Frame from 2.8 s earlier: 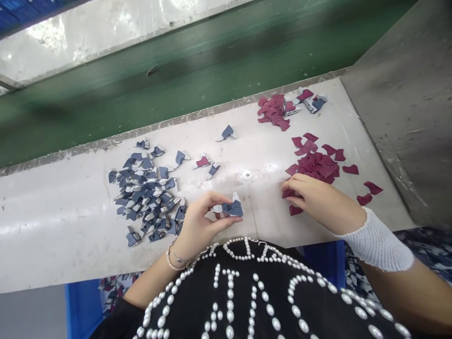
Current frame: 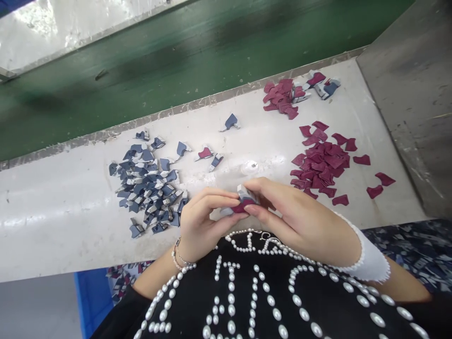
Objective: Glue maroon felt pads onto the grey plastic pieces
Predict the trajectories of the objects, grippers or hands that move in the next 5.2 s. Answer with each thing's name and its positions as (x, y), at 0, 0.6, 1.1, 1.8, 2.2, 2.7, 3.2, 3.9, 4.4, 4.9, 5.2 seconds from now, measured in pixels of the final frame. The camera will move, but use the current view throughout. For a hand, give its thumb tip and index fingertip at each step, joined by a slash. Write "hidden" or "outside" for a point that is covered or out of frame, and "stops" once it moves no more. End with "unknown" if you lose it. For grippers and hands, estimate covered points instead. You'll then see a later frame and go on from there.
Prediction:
clear plastic glue bottle: (252, 167) (252, 167) (252, 167) (252, 167) (264, 157) (230, 115) (261, 126) (331, 188) (280, 189) (274, 204) (270, 204)
grey plastic piece: (244, 197) (240, 208) (233, 208) (210, 153) stops
maroon felt pad: (242, 206) (248, 215) (227, 180) (209, 151) stops
grey plastic piece: (182, 149) (182, 149) (182, 149) (181, 147) (178, 165) (184, 175) (214, 173) (224, 182) (232, 188) (228, 190) (228, 189)
grey plastic piece: (231, 121) (231, 121) (231, 121) (231, 121) (231, 121) (226, 129) (228, 133) stops
left hand: (245, 216)/(239, 203) (253, 221)/(243, 213) (247, 219)/(238, 218) (182, 154)/(179, 155) (163, 151)/(169, 166) (191, 175)/(185, 163) (209, 163)/(213, 156) (235, 191)/(217, 171) (245, 198)/(228, 173) (244, 200)/(224, 174) (243, 202)/(225, 174)
right hand: (248, 204)/(242, 204) (251, 212)/(230, 206) (243, 212)/(226, 210) (247, 184)/(245, 163) (252, 167)/(253, 164) (222, 126)/(223, 122) (250, 134)/(256, 116) (311, 210)/(295, 174) (268, 213)/(253, 182) (244, 215)/(257, 196) (241, 214)/(258, 203)

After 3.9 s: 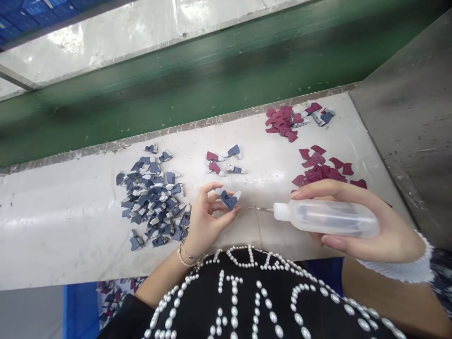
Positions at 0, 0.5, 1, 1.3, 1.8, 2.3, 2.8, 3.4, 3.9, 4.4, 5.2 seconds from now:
clear plastic glue bottle: (328, 218) (282, 217) (273, 232) (271, 230) (271, 230) (274, 227) (274, 235) (279, 249) (282, 251) (283, 254) (289, 238)
grey plastic piece: (229, 200) (236, 207) (231, 210) (231, 209) (231, 208) (232, 206) (232, 204) (230, 206) stops
left hand: (239, 209)/(222, 188) (248, 217)/(233, 191) (247, 220)/(229, 192) (246, 221)/(230, 193) (246, 222)/(229, 193) (246, 222)/(229, 192) (241, 221)/(227, 193) (242, 219)/(225, 190) (243, 219)/(226, 191) (242, 217)/(223, 191) (244, 220)/(226, 192)
right hand: (311, 235)/(296, 200) (271, 236)/(258, 206) (249, 236)/(262, 221) (246, 236)/(262, 227) (245, 233)/(266, 229) (248, 228)/(267, 227) (247, 234)/(273, 232) (254, 245)/(254, 235) (256, 250)/(255, 237) (261, 248)/(266, 246) (259, 237)/(287, 237)

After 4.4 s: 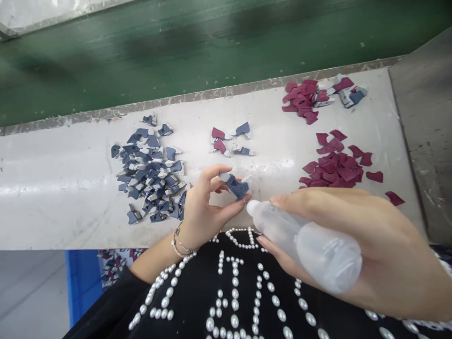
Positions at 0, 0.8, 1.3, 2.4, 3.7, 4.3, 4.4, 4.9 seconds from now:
clear plastic glue bottle: (308, 243) (322, 226) (365, 210) (270, 168) stops
grey plastic piece: (237, 186) (240, 189) (231, 189) (246, 191) (248, 195) (251, 194) (250, 193) (253, 200)
maroon felt pad: hidden hidden hidden (313, 165) (261, 202) (252, 199) (250, 197) (251, 206)
left hand: (248, 199)/(230, 169) (251, 202)/(235, 171) (246, 202)/(224, 178) (248, 201)/(239, 189) (248, 204)/(244, 192) (256, 210)/(247, 196) (255, 208)/(247, 197) (254, 216)/(248, 205)
right hand: (274, 233)/(284, 231) (277, 222)/(314, 224) (312, 211)/(306, 180) (313, 167)/(311, 159) (267, 201)/(262, 197) (257, 196)/(266, 200) (256, 196)/(266, 199) (257, 204)/(247, 201)

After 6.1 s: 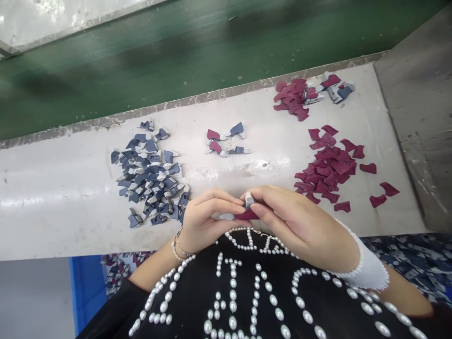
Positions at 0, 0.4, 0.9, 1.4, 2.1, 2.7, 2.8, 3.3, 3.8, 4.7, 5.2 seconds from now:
clear plastic glue bottle: (263, 165) (263, 165) (263, 165) (263, 165) (263, 165) (259, 173) (267, 175) (304, 181) (307, 199) (301, 226) (303, 224)
grey plastic piece: (246, 205) (252, 214) (251, 211) (242, 208) (229, 172) (234, 155) stops
maroon felt pad: (246, 215) (248, 225) (249, 223) (245, 215) (231, 175) hidden hidden hidden hidden hidden hidden
grey plastic piece: hidden hidden hidden hidden hidden (188, 200) (188, 199) (211, 192) (223, 197) (237, 198) (238, 195)
left hand: (252, 226)/(244, 211) (255, 235)/(248, 221) (254, 231)/(249, 220) (247, 216)/(236, 207) (231, 182)/(232, 172) (189, 202)/(193, 190) (185, 202)/(192, 186) (197, 195)/(210, 182) (217, 195)/(217, 188) (252, 215)/(240, 178) (253, 214)/(240, 176)
right hand: (255, 204)/(253, 217) (260, 219)/(251, 220) (258, 214)/(253, 222) (262, 216)/(232, 201) (268, 192)/(269, 184) (260, 182)/(248, 163) (270, 183)/(254, 163) (293, 186)/(283, 181) (288, 230)/(273, 193) (252, 217)/(267, 207) (249, 220)/(273, 214)

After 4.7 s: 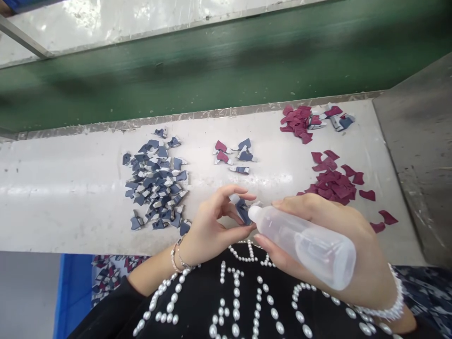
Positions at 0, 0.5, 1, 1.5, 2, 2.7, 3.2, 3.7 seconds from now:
clear plastic glue bottle: (305, 244) (306, 242) (304, 244) (304, 242) (308, 251) (311, 256) (315, 261) (319, 265)
right hand: (260, 232)/(274, 223) (255, 234)/(279, 230) (256, 236)/(286, 236) (255, 233)/(287, 235) (256, 238)/(290, 239) (258, 242)/(298, 244) (261, 245)/(287, 237) (263, 251)/(290, 245)

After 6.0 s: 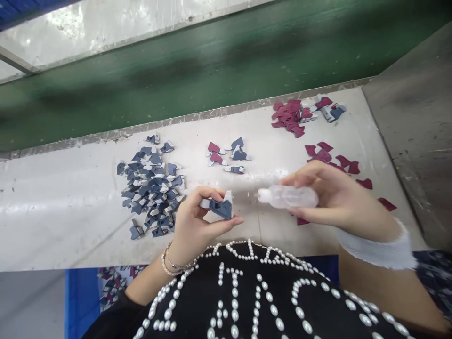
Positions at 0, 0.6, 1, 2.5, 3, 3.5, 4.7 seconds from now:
clear plastic glue bottle: (291, 197) (257, 191) stops
grey plastic piece: (221, 206) (219, 197) (224, 200) (246, 210) (253, 223) (253, 220) (245, 238)
maroon felt pad: hidden hidden (311, 161) (250, 216) (257, 237) (255, 234) (252, 248)
left hand: (240, 222)/(219, 203) (227, 204)/(215, 194) (232, 207)/(222, 197) (254, 227)/(247, 218) (261, 246)/(254, 237) (259, 241)/(253, 234) (254, 249)/(253, 239)
right hand: (289, 209)/(300, 192) (279, 181)/(272, 166) (307, 156)/(311, 157) (256, 216)/(267, 213) (261, 224)/(257, 227) (265, 223)/(255, 226) (256, 249)/(255, 260)

